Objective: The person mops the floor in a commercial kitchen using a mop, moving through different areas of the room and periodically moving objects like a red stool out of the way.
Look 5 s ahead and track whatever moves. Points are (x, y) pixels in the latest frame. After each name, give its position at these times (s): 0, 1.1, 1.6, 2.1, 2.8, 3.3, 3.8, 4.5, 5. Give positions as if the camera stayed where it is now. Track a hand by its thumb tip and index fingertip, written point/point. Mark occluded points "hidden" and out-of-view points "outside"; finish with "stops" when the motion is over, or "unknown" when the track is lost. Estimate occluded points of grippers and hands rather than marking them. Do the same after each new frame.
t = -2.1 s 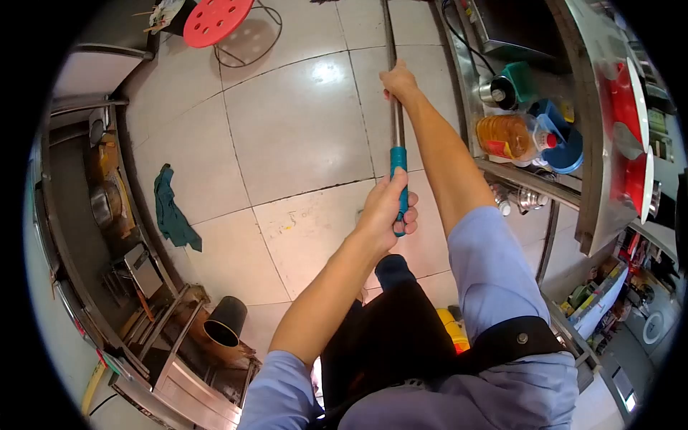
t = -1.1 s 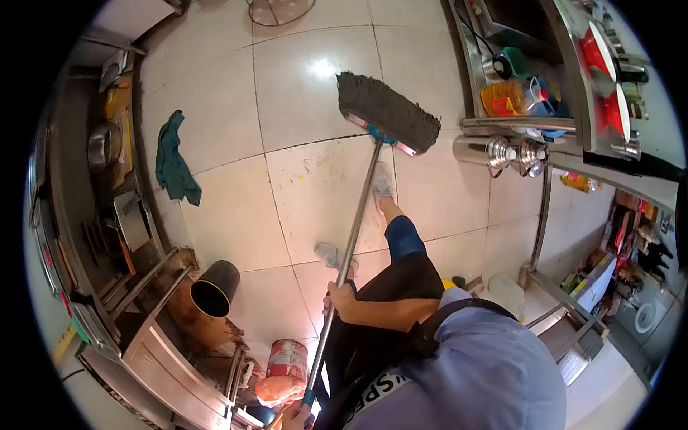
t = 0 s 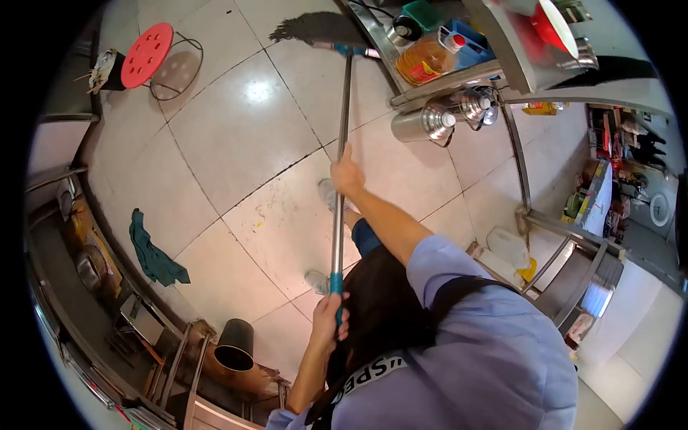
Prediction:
flat string mop with metal pole and teal grip: (343, 145) (337, 311) (464, 266) (522, 237) (424, 301) (375, 281) (380, 260) (372, 273) (375, 283)
large red plastic water ladle: hidden (467, 298) (467, 298) (467, 298) (467, 298) (467, 298) (464, 300) (487, 306) (491, 259)
left hand: (337, 294)/(346, 299) outside (340, 407)/(336, 404) (508, 290)/(503, 292) (353, 408)/(349, 408) outside outside outside outside
right hand: (336, 165)/(352, 145) (314, 387)/(316, 386) (434, 292)/(434, 297) (500, 232)/(497, 231) (377, 347)/(377, 334) (472, 319)/(476, 317) (470, 316)/(473, 311) (478, 324)/(481, 324) (483, 292)/(491, 285)

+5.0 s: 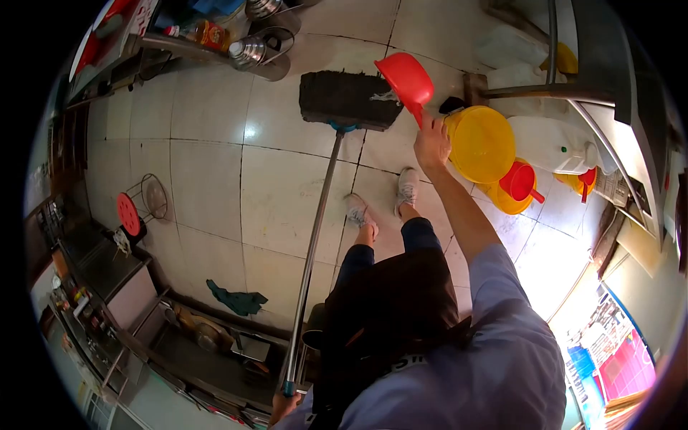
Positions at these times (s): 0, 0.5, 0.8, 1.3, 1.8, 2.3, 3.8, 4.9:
flat string mop with metal pole and teal grip: (319, 215) (319, 215) (317, 212) (317, 214) (319, 220) (320, 221) (333, 132) hidden
large red plastic water ladle: (407, 82) (489, 117) (493, 154) (436, 93) (494, 150) (483, 155) stops
left hand: (297, 394)/(292, 398) (298, 395)/(296, 398) (293, 400)/(288, 402) (298, 397)/(294, 399) (303, 392)/(298, 397) (304, 400)/(297, 405) (270, 358)/(272, 358) unknown
right hand: (426, 132)/(426, 113) (479, 162)/(493, 148) (490, 181)/(500, 174) (458, 148)/(461, 128) (488, 173)/(495, 171) (362, 219)/(367, 217) (303, 188)/(311, 198) unknown

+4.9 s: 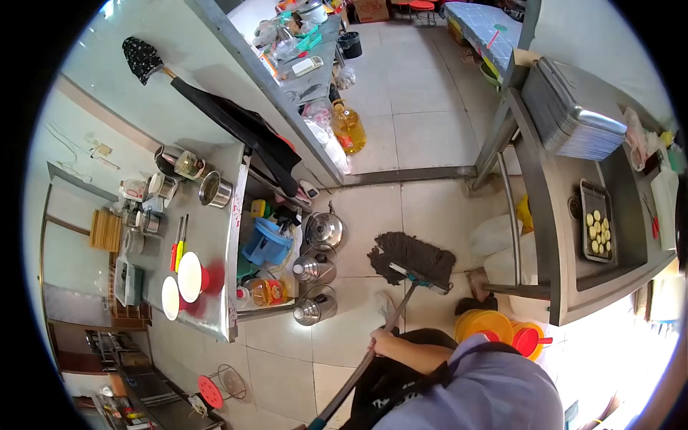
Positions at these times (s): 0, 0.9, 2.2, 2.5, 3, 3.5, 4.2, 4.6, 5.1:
flat string mop with metal pole and teal grip: hidden (365, 117) (379, 11) (383, 0) outside outside outside outside outside

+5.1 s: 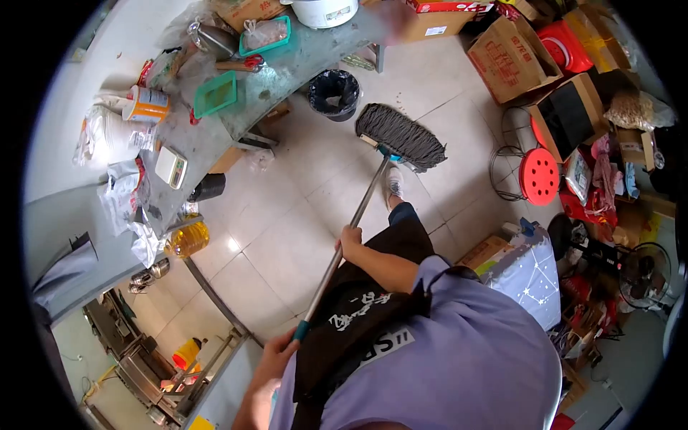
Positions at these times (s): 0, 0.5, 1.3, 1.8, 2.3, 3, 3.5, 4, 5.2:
flat string mop with metal pole and teal grip: (360, 210) (417, 91) (474, 143) (536, 118) (527, 111) (491, 94) (483, 82) (487, 76) (478, 71)
left hand: (302, 342)/(302, 328) (397, 161)/(393, 160) (524, 187)/(513, 172) (395, 207)/(395, 196) (344, 137)/(347, 130) (289, 159)/(293, 159) (305, 164)/(308, 168) (306, 163)/(309, 167) (319, 182)/(322, 185)
right hand: (348, 225)/(349, 230) (402, 121)/(405, 122) (444, 134)/(444, 138) (540, 115)/(543, 123) (540, 116)/(542, 119) (504, 100)/(501, 103) (498, 87)/(499, 94) (495, 72)/(500, 82) (492, 73)/(496, 80)

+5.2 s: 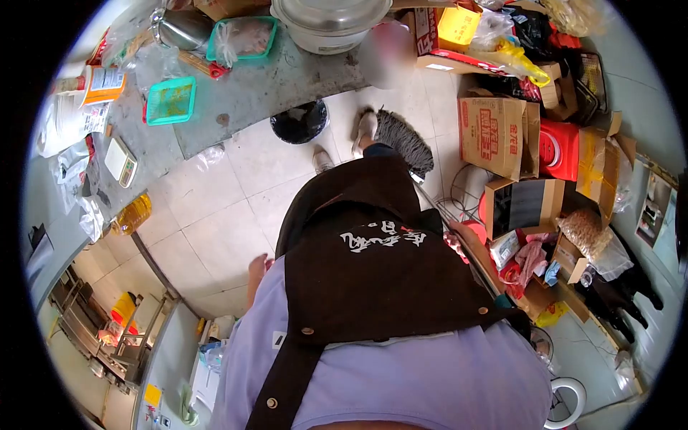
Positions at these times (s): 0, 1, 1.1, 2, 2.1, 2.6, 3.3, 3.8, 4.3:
flat string mop with metal pole and teal grip: (441, 213) (437, 210) (436, 210) (440, 219) (445, 223) (449, 223) (413, 199) (508, 299) (480, 192)
left hand: (264, 253)/(266, 252) (262, 245)/(264, 245) (257, 239)/(260, 240) (262, 250)/(263, 250) (260, 247)/(261, 246) (249, 220)/(251, 218) (468, 262)/(465, 254) outside (453, 294)/(458, 281)
right hand: (452, 223)/(450, 233) (450, 221)/(447, 231) (451, 221)/(448, 231) (455, 228)/(454, 234) (455, 228)/(454, 233) (455, 222)/(451, 232) (410, 168)/(405, 170) (472, 204)/(462, 201) (445, 162)/(442, 162)

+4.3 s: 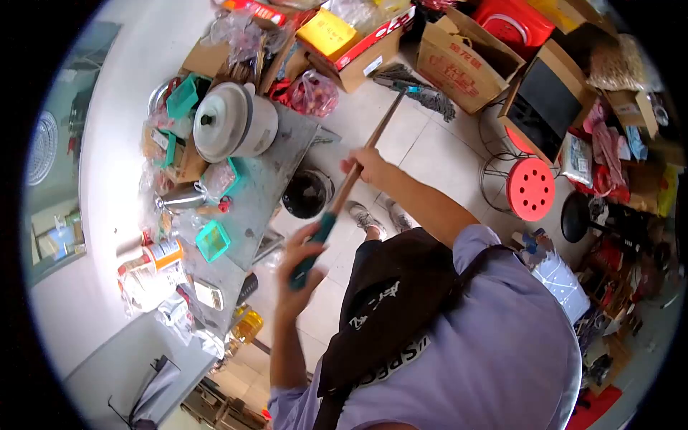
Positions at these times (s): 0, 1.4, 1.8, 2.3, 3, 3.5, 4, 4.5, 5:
flat string mop with metal pole and teal grip: (365, 150) (313, 331) (329, 305) (353, 229) (362, 280) (322, 358) (340, 315) (372, 227) (340, 280)
left hand: (322, 278)/(319, 262) (284, 427)/(279, 416) (295, 418)/(290, 416) (329, 337)/(327, 326) (334, 353)/(338, 355) (289, 421)/(292, 420) (306, 397)/(309, 393) (357, 276)/(356, 279) (306, 358)/(313, 354)
right hand: (357, 150)/(362, 150) (316, 316)/(320, 316) (331, 319)/(326, 321) (346, 230)/(357, 222) (355, 290)/(363, 285) (309, 369)/(314, 368) (329, 333)/(333, 332) (359, 239)/(374, 228) (333, 276)/(333, 277)

